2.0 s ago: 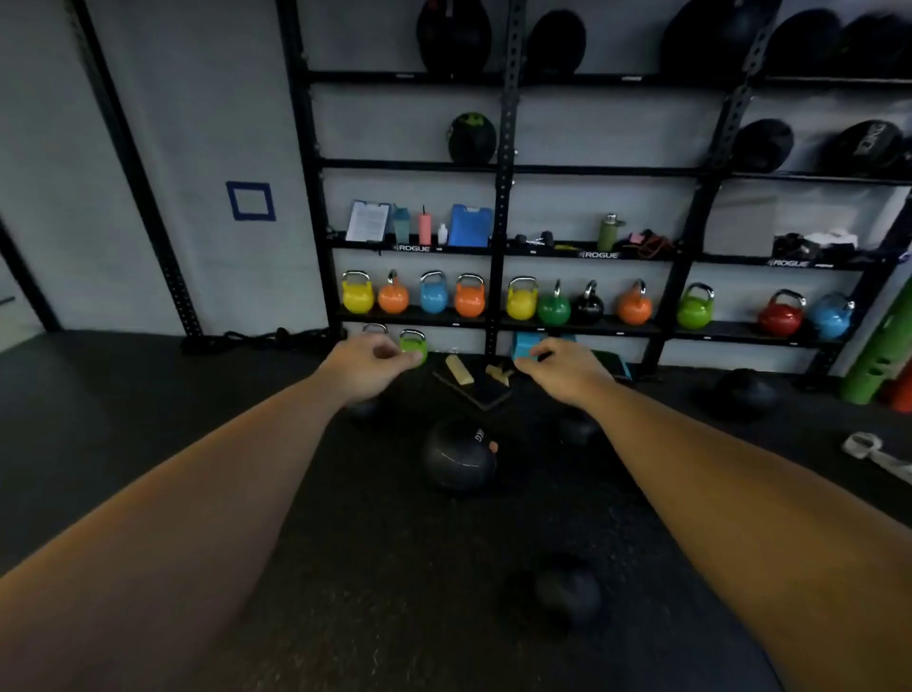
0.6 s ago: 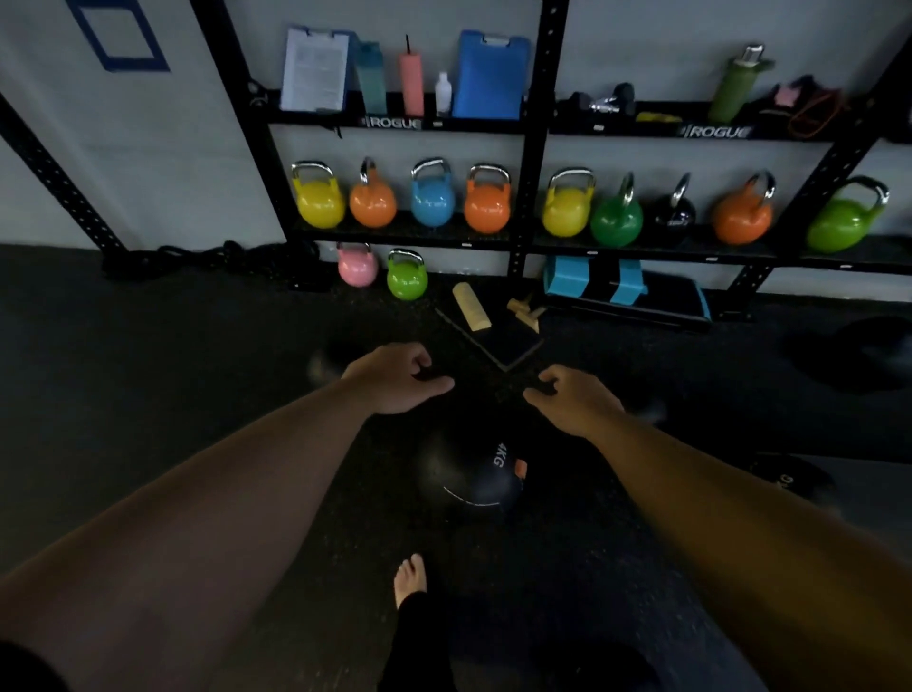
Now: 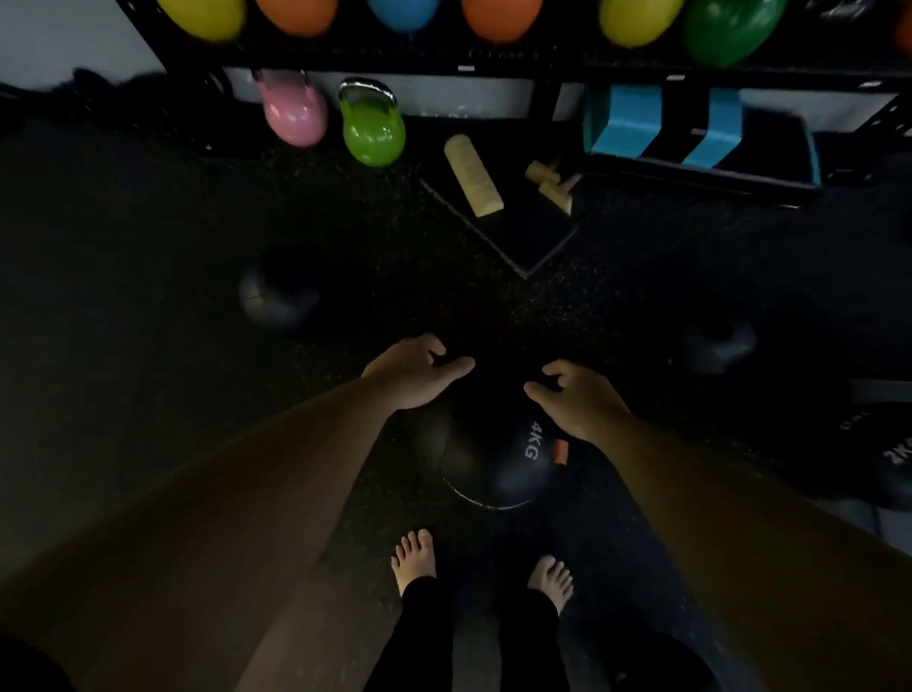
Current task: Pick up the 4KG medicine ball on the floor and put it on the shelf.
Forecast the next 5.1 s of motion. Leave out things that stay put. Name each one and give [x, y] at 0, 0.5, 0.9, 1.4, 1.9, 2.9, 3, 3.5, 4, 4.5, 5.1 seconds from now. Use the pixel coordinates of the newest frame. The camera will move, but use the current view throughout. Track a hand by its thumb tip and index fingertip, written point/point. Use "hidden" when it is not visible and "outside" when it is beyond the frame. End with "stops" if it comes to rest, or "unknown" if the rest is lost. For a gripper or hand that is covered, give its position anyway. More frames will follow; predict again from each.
large black 4KG medicine ball: [492, 445] [492, 445] [487, 450] [469, 400] outside hidden hidden hidden hidden hidden hidden
left hand: [478, 358]/[446, 351] [457, 375]/[436, 385] [440, 377]/[426, 398] [424, 332]/[405, 345] outside unknown
right hand: [523, 382]/[542, 367] [501, 384]/[531, 376] [502, 385]/[531, 375] [500, 350]/[527, 336] outside unknown

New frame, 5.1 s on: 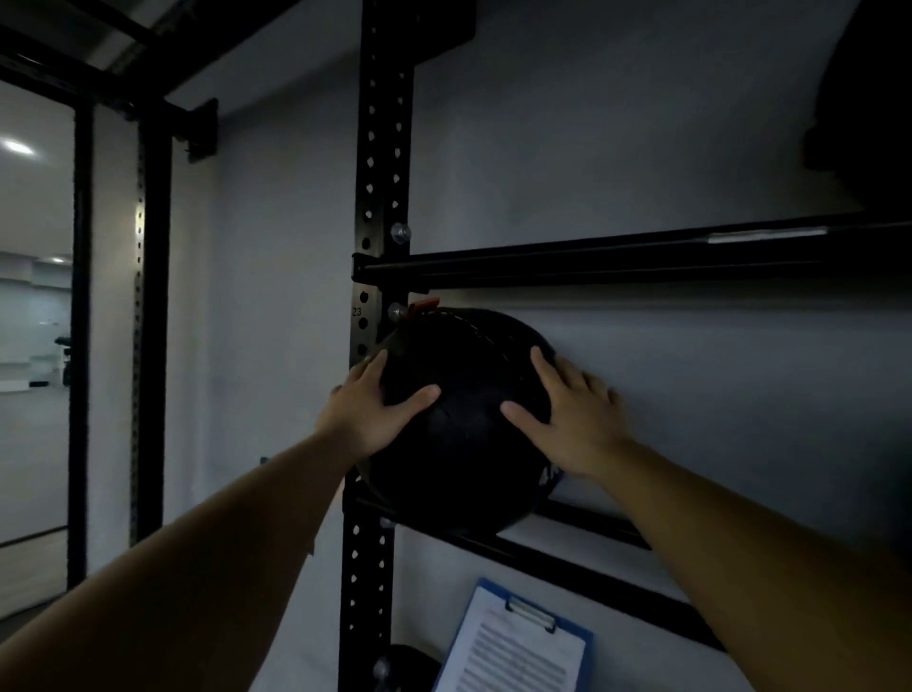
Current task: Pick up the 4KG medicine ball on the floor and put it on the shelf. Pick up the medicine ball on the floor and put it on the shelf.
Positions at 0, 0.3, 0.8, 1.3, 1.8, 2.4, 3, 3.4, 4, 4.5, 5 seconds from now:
left hand: [438, 396]/[393, 358] [497, 605]/[442, 524] unknown
right hand: [511, 410]/[540, 353] [638, 609]/[661, 516] unknown

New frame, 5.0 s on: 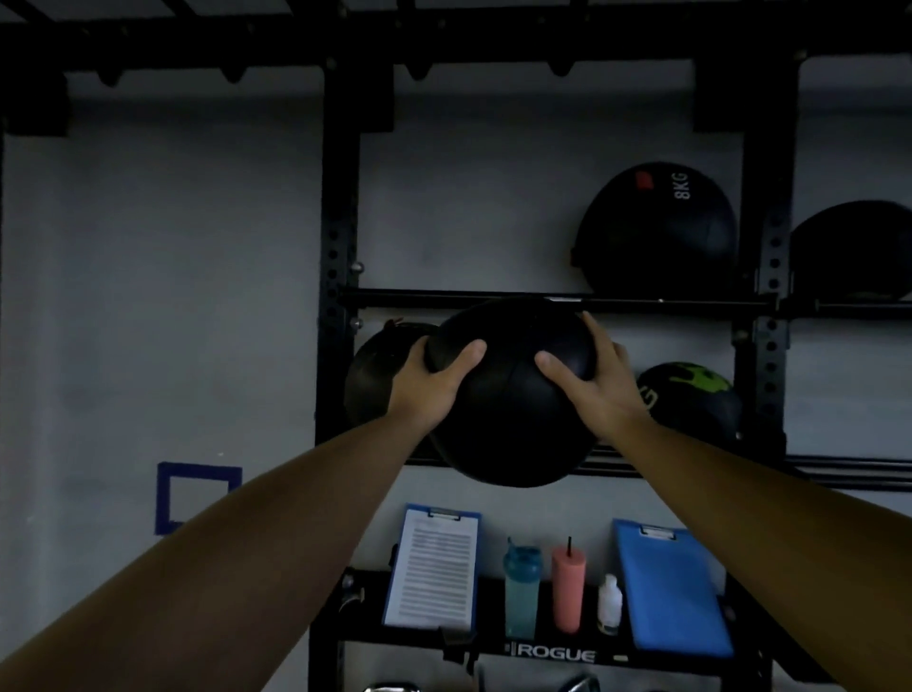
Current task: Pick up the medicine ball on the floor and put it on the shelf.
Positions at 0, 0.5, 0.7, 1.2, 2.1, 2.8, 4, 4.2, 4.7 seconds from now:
small black medicine ball: [513, 392] [546, 402] [539, 408] [530, 410] [523, 409] stops
left hand: [486, 342]/[444, 334] [544, 381]/[504, 360] [552, 416]/[524, 369] [535, 408]/[510, 371] [633, 530]/[607, 518] unknown
right hand: [545, 357]/[583, 310] [559, 379]/[574, 358] [553, 371]/[553, 365] [543, 371]/[542, 366] [707, 547]/[736, 566] unknown

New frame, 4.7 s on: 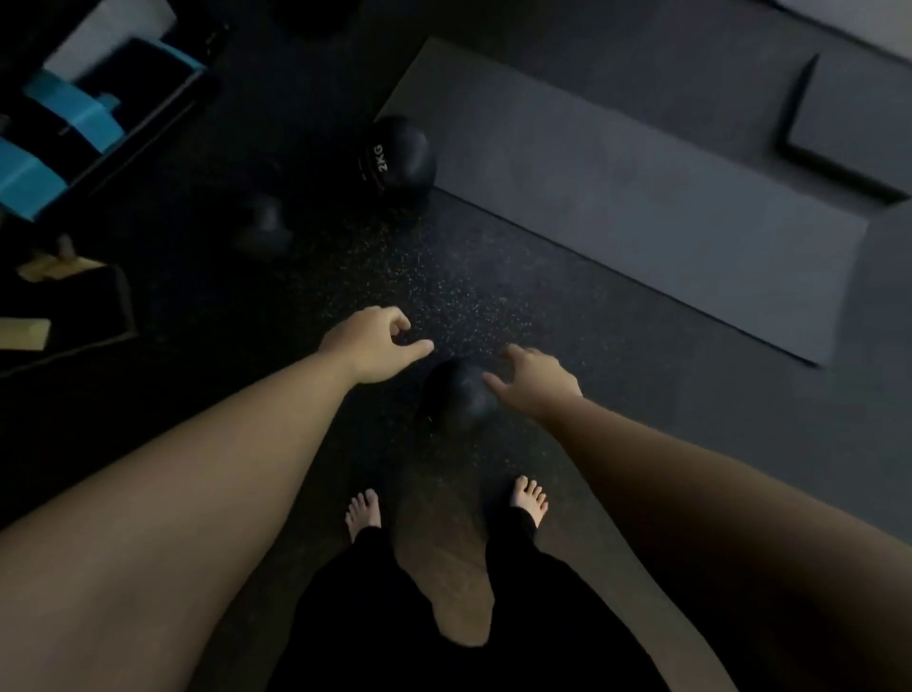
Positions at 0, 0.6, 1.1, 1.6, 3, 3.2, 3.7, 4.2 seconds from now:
small black medicine ball: [457, 395] [457, 395] [458, 391] [335, 263] hidden hidden hidden hidden
left hand: [435, 341]/[410, 327] [448, 361]/[427, 360] [438, 361]/[424, 374] [300, 233]/[284, 245] unknown
right hand: [480, 371]/[501, 352] [450, 361]/[467, 353] [444, 359]/[463, 350] [312, 226]/[340, 195] unknown

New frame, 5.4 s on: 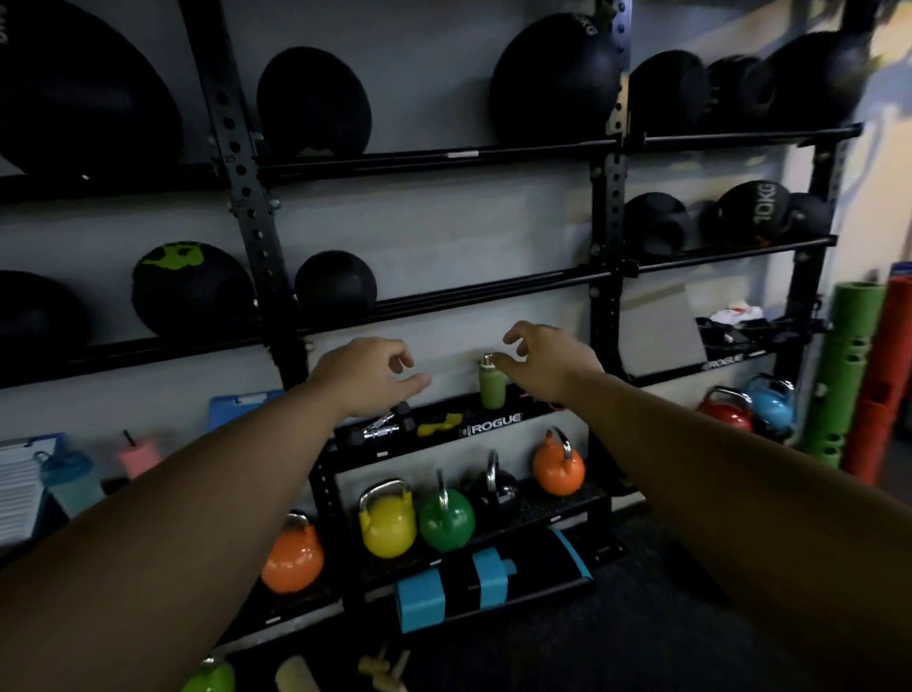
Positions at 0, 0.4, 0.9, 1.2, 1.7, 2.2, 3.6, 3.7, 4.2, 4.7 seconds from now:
small black medicine ball: outside outside outside outside outside outside [507, 429] [499, 387] [460, 266] [433, 243]
left hand: [431, 379]/[410, 370] [425, 503]/[404, 483] [550, 619]/[517, 594] [581, 682]/[544, 656] [564, 667]/[543, 661] outside [492, 406]/[477, 413] [480, 360]/[464, 368] [444, 232]/[424, 239] [424, 222]/[401, 219]
right hand: [493, 353]/[505, 339] [488, 486]/[505, 464] [584, 602]/[595, 587] [646, 646]/[647, 627] [610, 686]/[618, 678] outside [517, 411]/[524, 393] [507, 364]/[515, 345] [473, 241]/[490, 215] [438, 226]/[449, 211]

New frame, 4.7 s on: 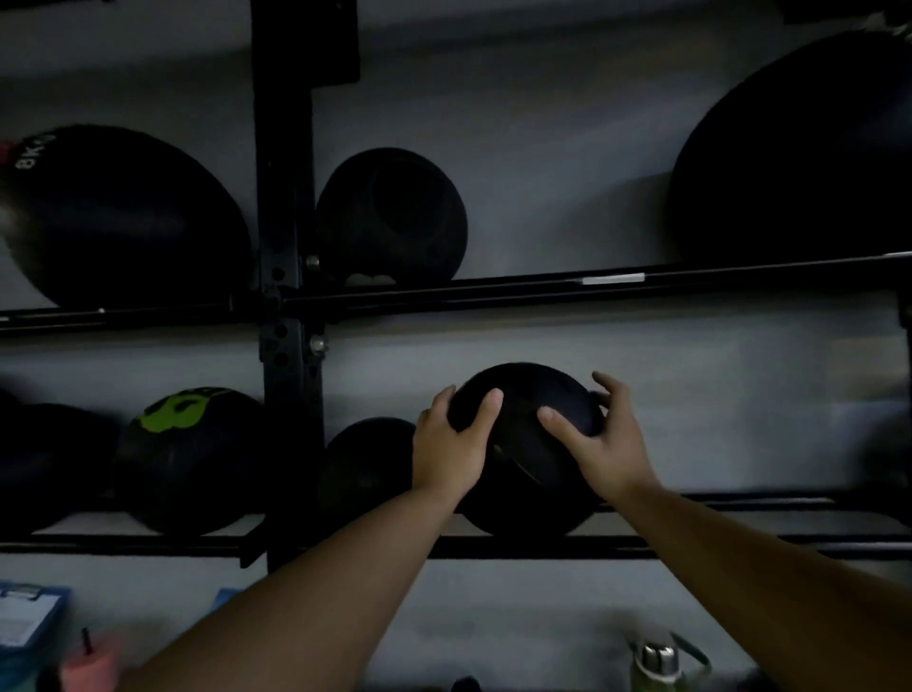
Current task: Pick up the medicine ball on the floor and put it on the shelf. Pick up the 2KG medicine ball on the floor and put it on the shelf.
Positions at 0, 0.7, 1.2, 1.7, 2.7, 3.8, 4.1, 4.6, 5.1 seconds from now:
small black medicine ball: [524, 449] [510, 483] [501, 480] [501, 480] hidden hidden hidden hidden hidden
left hand: [509, 404]/[476, 388] [533, 426]/[522, 422] [497, 518]/[486, 483] outside unknown
right hand: [535, 419]/[573, 380] [524, 422]/[516, 419] [552, 499]/[564, 478] outside unknown

